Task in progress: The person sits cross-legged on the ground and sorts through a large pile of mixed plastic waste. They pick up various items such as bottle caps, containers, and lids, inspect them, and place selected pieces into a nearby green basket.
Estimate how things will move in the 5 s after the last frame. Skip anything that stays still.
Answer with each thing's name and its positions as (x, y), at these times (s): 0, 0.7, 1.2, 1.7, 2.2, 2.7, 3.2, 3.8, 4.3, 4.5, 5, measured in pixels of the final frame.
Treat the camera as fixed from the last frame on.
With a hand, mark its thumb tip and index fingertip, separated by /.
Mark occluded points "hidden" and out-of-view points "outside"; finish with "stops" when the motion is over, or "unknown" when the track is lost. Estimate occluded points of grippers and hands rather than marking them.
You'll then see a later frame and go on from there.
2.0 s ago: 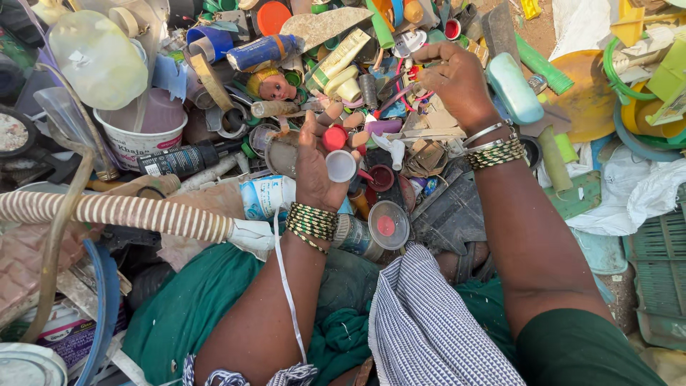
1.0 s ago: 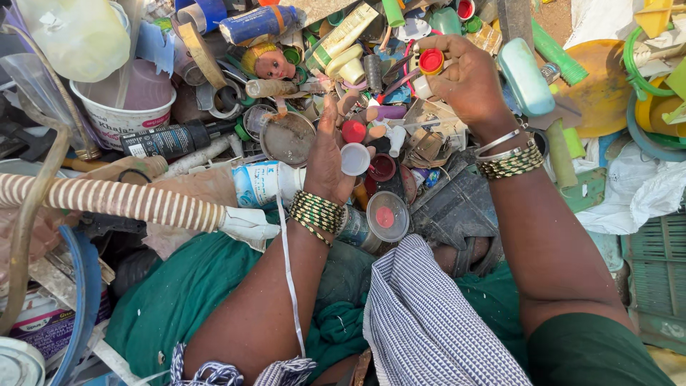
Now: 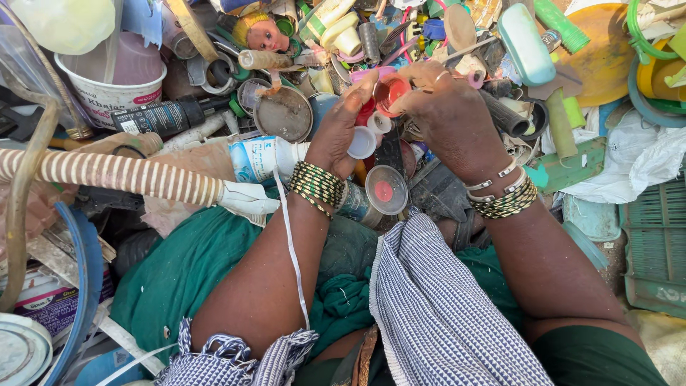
bunch of mixed plastic caps: (370, 120) (361, 111) (365, 120) (365, 112) (364, 115) (362, 111) (358, 114) (358, 114) (359, 115) (358, 112) (361, 109)
thin pink ring: hidden (436, 32) (432, 42) (467, 9) (458, 10) (457, 4) (457, 4) (457, 4) (466, 20) (470, 57) (459, 94)
wide blue cap: hidden hidden hidden hidden hidden (484, 0) (484, 0) (484, 0) (483, 29) (493, 74) (447, 116)
small yellow cap: hidden hidden hidden hidden hidden (421, 42) (428, 31) (468, 30) (506, 29) (523, 66) hidden
dark red cap: (392, 94) (360, 93) (365, 104) (363, 100) (360, 102) (359, 99) (354, 102) (352, 104) (353, 103) (354, 100) (356, 95)
left hand: (361, 87)/(377, 80) (343, 85)/(360, 75) (351, 91)/(368, 84) (341, 91)/(362, 84) (347, 90)/(365, 86) (341, 90)/(363, 82) (344, 89)/(361, 85) (342, 90)/(361, 86) (346, 90)/(362, 87) (344, 89)/(361, 85) (347, 85)/(364, 80)
right hand: (409, 109)/(398, 98) (439, 40)/(427, 31) (422, 43)/(425, 42) (456, 16)/(458, 9) (433, 46)/(429, 45) (431, 44)/(421, 33) (430, 44)/(436, 31) outside (481, 34)/(495, 21) (499, 67)/(501, 55) (462, 123)/(467, 103)

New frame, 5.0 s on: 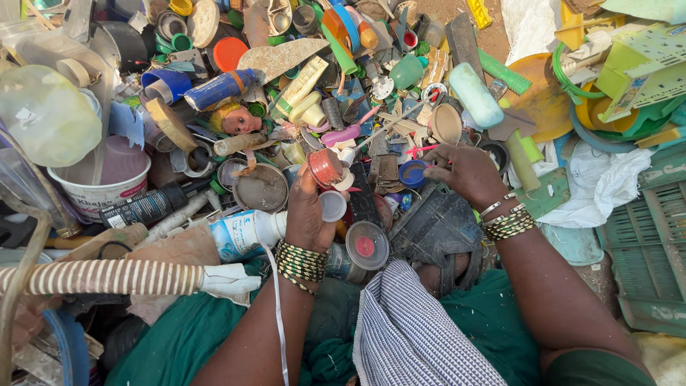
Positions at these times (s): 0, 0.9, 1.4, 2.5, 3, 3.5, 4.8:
bunch of mixed plastic caps: (330, 180) (320, 189) (353, 186) (354, 191) (422, 215) outside hidden
thin pink ring: (420, 151) (436, 157) stops
wide blue cap: (414, 173) (339, 209) hidden (358, 203) (431, 236) outside hidden
small yellow cap: hidden hidden (339, 185) (361, 215) (432, 245) outside hidden
dark red cap: (325, 166) (302, 175) (365, 190) (356, 180) (424, 207) outside hidden
left hand: (313, 161)/(329, 153) (307, 171)/(317, 161) (365, 186)/(337, 148) (303, 164)/(315, 134) (285, 159)/(282, 142) stops
right hand: (430, 176)/(431, 157) (353, 181)/(338, 162) (384, 164)/(343, 161) (366, 180)/(351, 160) (431, 215)/(419, 182) outside outside

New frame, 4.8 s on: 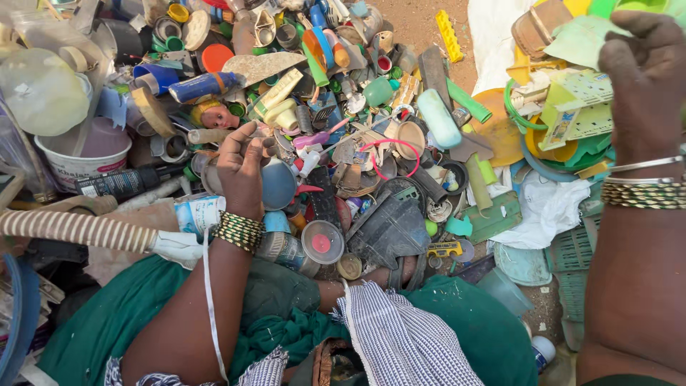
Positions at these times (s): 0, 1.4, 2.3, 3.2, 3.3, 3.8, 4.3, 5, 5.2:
black spatula with red handle: hidden (373, 135) (338, 226) stops
blue power bank: (329, 112) (329, 112) (332, 109) (369, 168) (367, 183) (371, 187) (355, 188) (355, 174) (354, 170)
left hand: (256, 138)/(255, 124) (270, 142)/(273, 131) (266, 140)/(268, 129) (354, 190)/(350, 155) (358, 188)/(357, 169) (360, 196)/(359, 174) (359, 198)/(351, 160) (351, 199)/(345, 138) (329, 181)/(328, 132)
right hand: (613, 50)/(621, 30) (378, 106)/(375, 94) (334, 120)/(343, 101) (374, 184)/(382, 155) (374, 189)/(386, 159) (379, 179)/(368, 167) (351, 216)/(358, 159) (373, 195)/(373, 151) (367, 195)/(370, 167)

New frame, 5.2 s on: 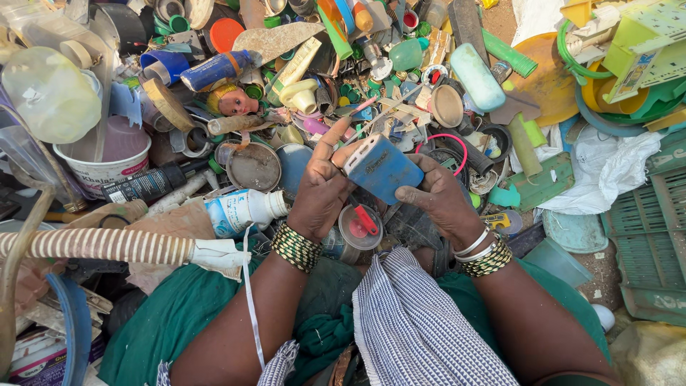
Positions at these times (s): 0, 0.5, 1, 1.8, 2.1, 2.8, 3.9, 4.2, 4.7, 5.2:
blue power bank: (383, 169) (394, 171) (384, 166) outside outside stops
cream tube with green print: (294, 66) (294, 66) (294, 66) (294, 66) (294, 66) (325, 135) (290, 116) stops
handful of green bottle caps: hidden hidden hidden hidden hidden hidden hidden hidden (365, 39) (295, 164)
left hand: (352, 182)/(346, 123) (374, 186)/(376, 161) (368, 173)/(357, 147) (331, 154)/(314, 134) (328, 151)/(312, 133) (330, 152)/(317, 134) (319, 147)/(308, 131) (324, 150)/(315, 132) (314, 149)/(304, 133) (271, 143)/(290, 142)
right hand: (397, 193)/(396, 157) (402, 183)/(411, 158) (408, 172)/(408, 146) outside (315, 13)/outside (378, 163)/(386, 153) (329, 34)/(324, 17) (325, 29)/(321, 16) (369, 50)/(374, 43) (299, 106)/(279, 91)

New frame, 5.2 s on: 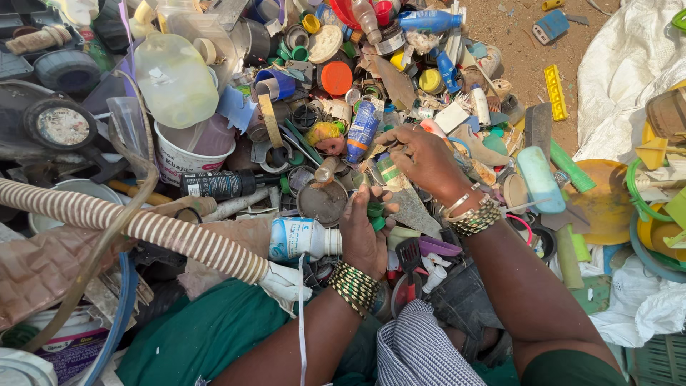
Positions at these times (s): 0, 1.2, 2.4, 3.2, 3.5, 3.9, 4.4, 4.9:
blue bottle with orange label: (362, 130) (399, 182) (411, 186) (379, 210) (392, 226) (404, 197) (371, 191) (367, 190)
light blue bottle: (429, 20) (429, 20) (545, 177) outside hidden hidden hidden hidden
slim blue bottle: (447, 71) (438, 68) (525, 164) outside hidden hidden hidden hidden
left hand: (362, 188)/(376, 191) (416, 205)/(412, 202) (423, 211)/(421, 210) (384, 231)/(381, 212) (391, 249)/(384, 231) (409, 226)/(403, 221) (384, 220)/(390, 221) (379, 219)/(389, 225)
right hand: (393, 160)/(380, 142) (433, 85)/(443, 59) (522, 201)/(542, 172) outside outside (628, 200)/(633, 176) (424, 60)/(416, 41) (461, 65)/(458, 56)

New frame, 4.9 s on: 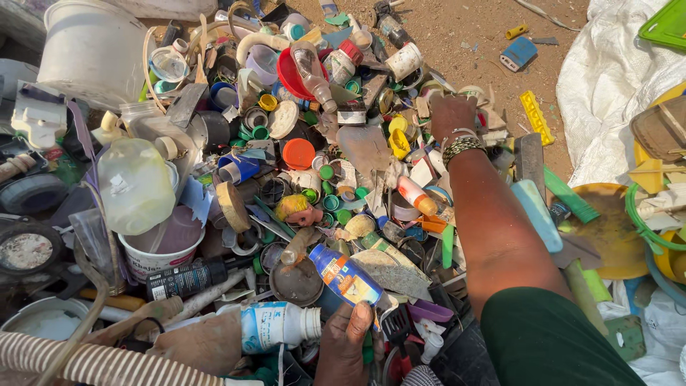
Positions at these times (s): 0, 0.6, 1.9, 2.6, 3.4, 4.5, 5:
blue bottle with orange label: (346, 277) (344, 275) (403, 280) (439, 313) (435, 370) outside outside
translucent pinkish plastic piece: (363, 149) (364, 191) (402, 189) (402, 189) (328, 192) (343, 158) (343, 158)
small jar with yellow lid: hidden (408, 135) (494, 169) hidden hidden hidden hidden
left hand: (364, 304)/(379, 303) (365, 300)/(379, 295) (409, 308)/(415, 302) (442, 342)/(432, 334) (433, 372)/(426, 344) (255, 270)/(277, 242) (256, 265)/(274, 238)
right hand: (439, 116)/(435, 107) (375, 166)/(369, 134) (505, 179)/(515, 154) (510, 172)/(510, 158) (339, 217)/(332, 200) (349, 236)/(334, 211) (360, 218)/(355, 201)

